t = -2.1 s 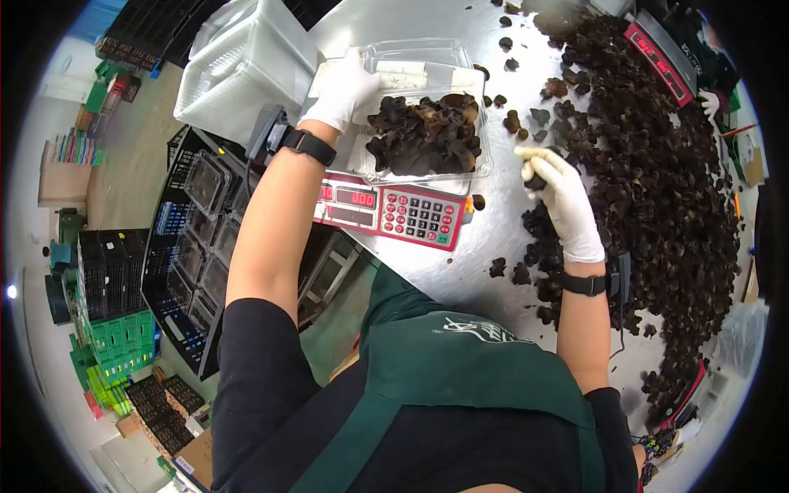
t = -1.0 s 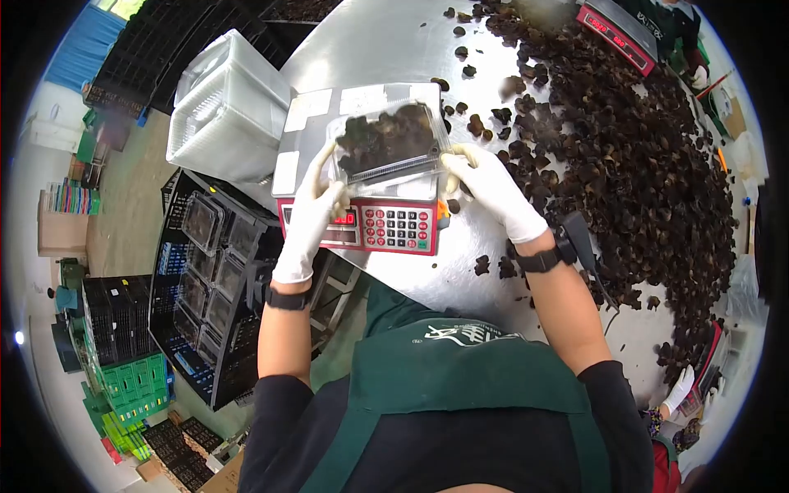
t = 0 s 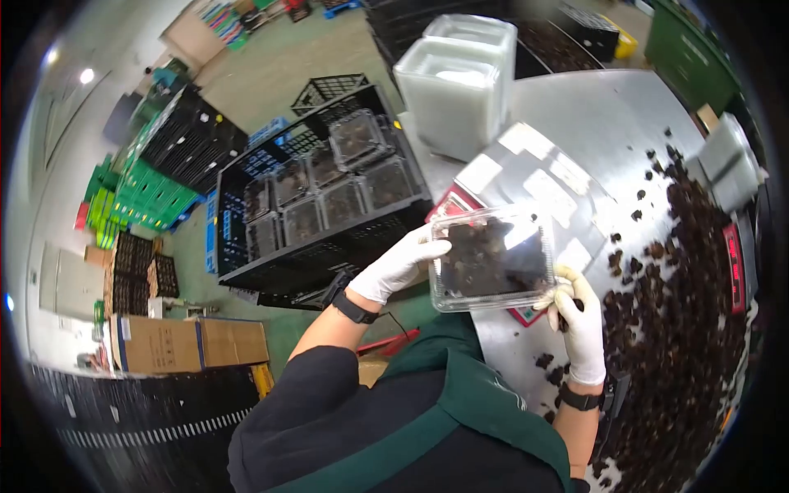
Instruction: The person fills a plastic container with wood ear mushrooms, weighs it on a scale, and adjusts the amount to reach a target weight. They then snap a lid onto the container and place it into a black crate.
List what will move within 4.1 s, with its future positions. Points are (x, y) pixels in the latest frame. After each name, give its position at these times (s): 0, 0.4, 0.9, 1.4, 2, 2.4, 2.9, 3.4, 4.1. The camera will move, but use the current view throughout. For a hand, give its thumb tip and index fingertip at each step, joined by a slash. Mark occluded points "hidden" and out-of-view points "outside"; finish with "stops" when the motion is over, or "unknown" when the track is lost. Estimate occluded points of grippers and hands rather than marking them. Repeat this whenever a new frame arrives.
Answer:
clear plastic clamshell container: (492, 258) (295, 165) hidden hidden hidden hidden hidden hidden hidden
clear plastic clamshell container: hidden hidden hidden hidden (587, 219) (590, 224) (600, 231) (587, 228) (570, 208)
handful of wood ear mushrooms: hidden hidden hidden hidden hidden (621, 385) (621, 358) (619, 307) (632, 320)
left hand: (449, 245)/(467, 221) (278, 176)/(270, 172) (363, 103)/(341, 75) (453, 87)/(451, 74) (556, 261)/(575, 246) (544, 257)/(567, 242) (558, 266)/(583, 257) (543, 268)/(567, 256) (535, 227)/(551, 213)
right hand: (561, 293)/(554, 275) (594, 309)/(587, 296) (593, 358)/(587, 345) (595, 408)/(595, 395) (618, 393)/(639, 386) (627, 385)/(633, 380) (626, 358)/(629, 355) (613, 321)/(630, 306) (644, 303)/(641, 298)

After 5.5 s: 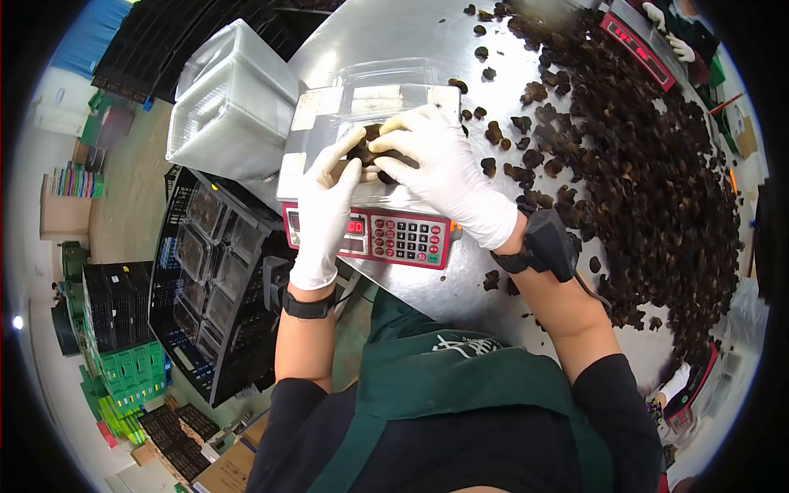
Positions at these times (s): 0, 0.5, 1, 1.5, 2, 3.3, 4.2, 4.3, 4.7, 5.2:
clear plastic clamshell container: (380, 133) (387, 128) (403, 133) (403, 137) (401, 136) (394, 139) (429, 149) (430, 144) (418, 142) (405, 143)
handful of wood ear mushrooms: (374, 152) (379, 147) (404, 156) (404, 156) (404, 156) (404, 156) hidden hidden hidden hidden
handful of wood ear mushrooms: hidden hidden hidden (532, 189) (532, 161) (407, 124) hidden hidden hidden hidden
left hand: (362, 160)/(364, 133) (371, 165)/(371, 140) (361, 163)/(357, 149) (364, 165)/(357, 134) (349, 176)/(348, 145) (388, 191)/(386, 173) (430, 171)/(433, 138) (429, 172)/(435, 136) (407, 165)/(427, 139) (532, 250)/(560, 243)
right hand: (386, 163)/(382, 147) (394, 157)/(399, 157) (451, 229)/(452, 214) (520, 210)/(523, 197) (529, 166)/(529, 151) (397, 134)/(394, 122) (585, 355)/(579, 358) (578, 391)/(579, 392) (560, 289)/(586, 251) (591, 262)/(592, 251)

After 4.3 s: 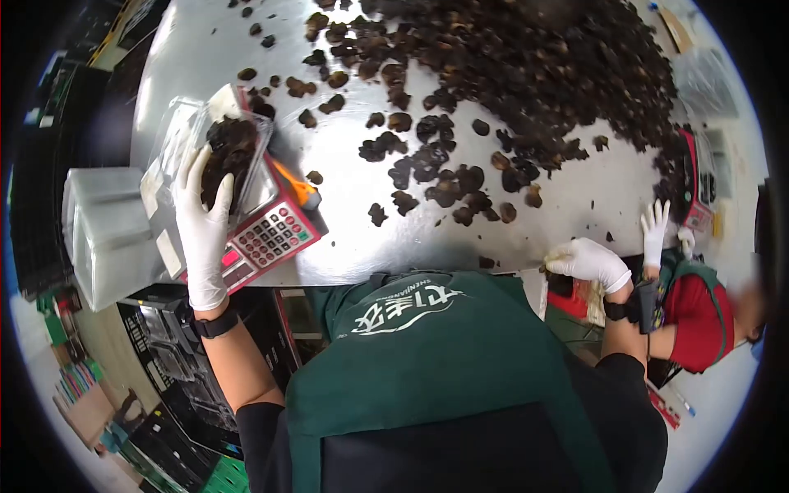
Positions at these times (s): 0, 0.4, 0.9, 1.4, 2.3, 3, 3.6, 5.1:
handful of wood ear mushrooms: hidden (390, 146) (400, 148) (362, 161) (390, 179) (385, 182) (191, 198) hidden
handful of wood ear mushrooms: hidden hidden (468, 130) (522, 177) (405, 108) (399, 119) (200, 154) hidden
left hand: (226, 178)/(208, 148) (211, 186)/(207, 154) (386, 162)/(412, 135) (349, 149)/(363, 143) (386, 175)/(381, 177) (380, 179)/(375, 176) (204, 204)/(176, 174) (205, 176)/(196, 168)
right hand: (554, 261)/(557, 260) (443, 178)/(437, 124) (465, 129)/(459, 117) (511, 143)/(499, 150) (407, 113)/(396, 89) (398, 93)/(377, 106) (190, 165)/(189, 148) (256, 156)/(247, 142)

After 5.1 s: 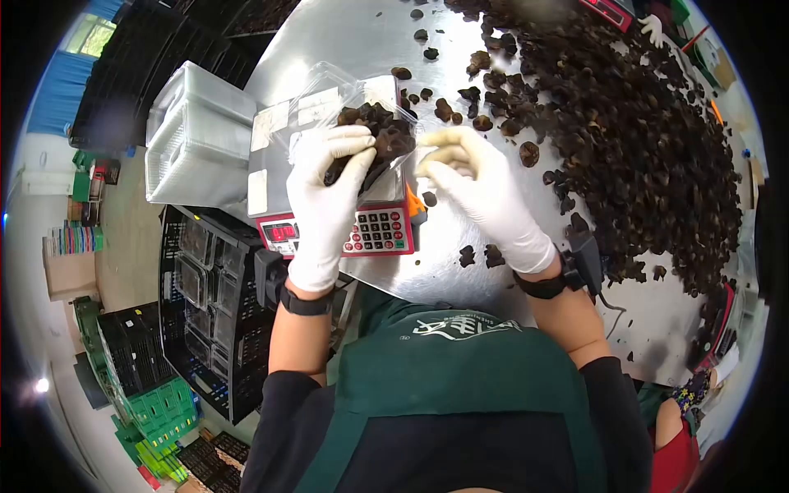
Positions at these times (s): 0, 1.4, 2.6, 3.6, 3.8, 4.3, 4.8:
clear plastic clamshell container: (357, 133) (357, 133) (360, 140) (354, 140) (339, 150) (339, 150) (349, 141)
dark wood ear mushroom piece: hidden (450, 229) (334, 172) hidden hidden hidden hidden
handful of wood ear mushrooms: hidden hidden (455, 149) (413, 92) (340, 137) hidden hidden
left hand: (369, 155)/(367, 144) (434, 248)/(433, 239) (340, 171)/(342, 154) (321, 178)/(292, 142) (309, 197)/(278, 165) (226, 198)/(204, 177) (273, 137)/(255, 120)
right hand: (428, 168)/(422, 149) (451, 241)/(443, 225) (450, 161)/(444, 162) (398, 94)/(392, 87) (338, 142)/(332, 123) (489, 144)/(483, 140) (408, 172)/(395, 157)

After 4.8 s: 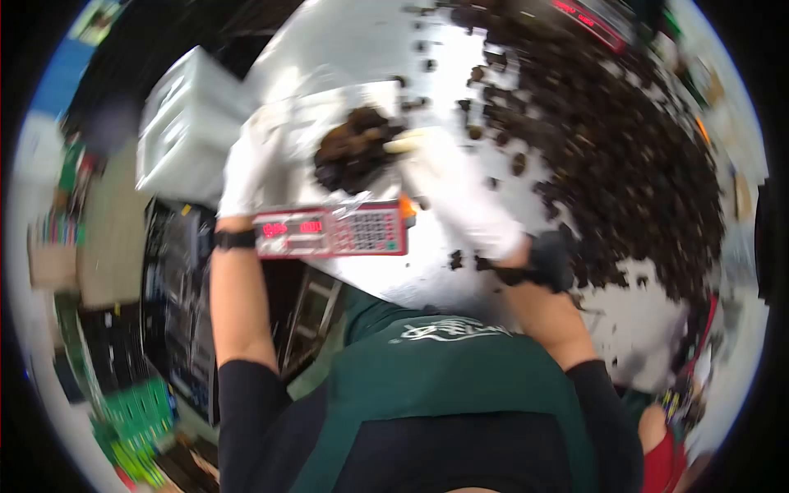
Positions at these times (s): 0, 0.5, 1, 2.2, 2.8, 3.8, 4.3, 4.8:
brown wood ear mushroom piece: hidden (519, 162) (508, 168) (469, 275) (463, 289) (481, 241) (353, 233) hidden
brown wood ear mushroom piece: hidden hidden hidden hidden hidden (565, 282) (451, 195) hidden
left hand: (275, 132)/(258, 113) (285, 132)/(264, 108) (348, 139)/(341, 105) (461, 286)/(471, 266) (450, 295)/(450, 291) (489, 247)/(488, 240) (371, 234)/(374, 223) (271, 154)/(257, 133)
right hand: (412, 169)/(400, 155) (513, 167)/(524, 148) (513, 173)/(513, 161) (547, 232)/(553, 221) (467, 297)/(471, 285) (566, 286)/(562, 281) (456, 193)/(450, 181) (398, 127)/(397, 111)

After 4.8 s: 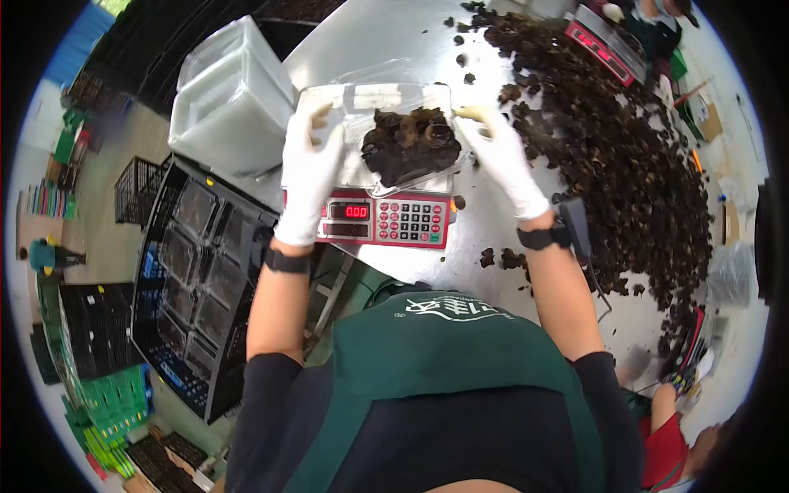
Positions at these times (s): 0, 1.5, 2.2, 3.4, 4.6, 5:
clear plastic clamshell container: (407, 138) (411, 146) (238, 268) (158, 314) hidden hidden
clear plastic clamshell container: hidden hidden hidden (198, 117) (392, 117) (403, 127)
left hand: (342, 129)/(331, 105) (375, 189)/(351, 145) (218, 285)/(213, 263) (238, 127)/(220, 121) (385, 168)/(388, 155) (380, 171)/(388, 142)
right hand: (464, 126)/(462, 112) (468, 160)/(458, 142) (358, 208)/(351, 193) (407, 229)/(393, 223) (593, 304)/(602, 294) (583, 277)/(589, 271)

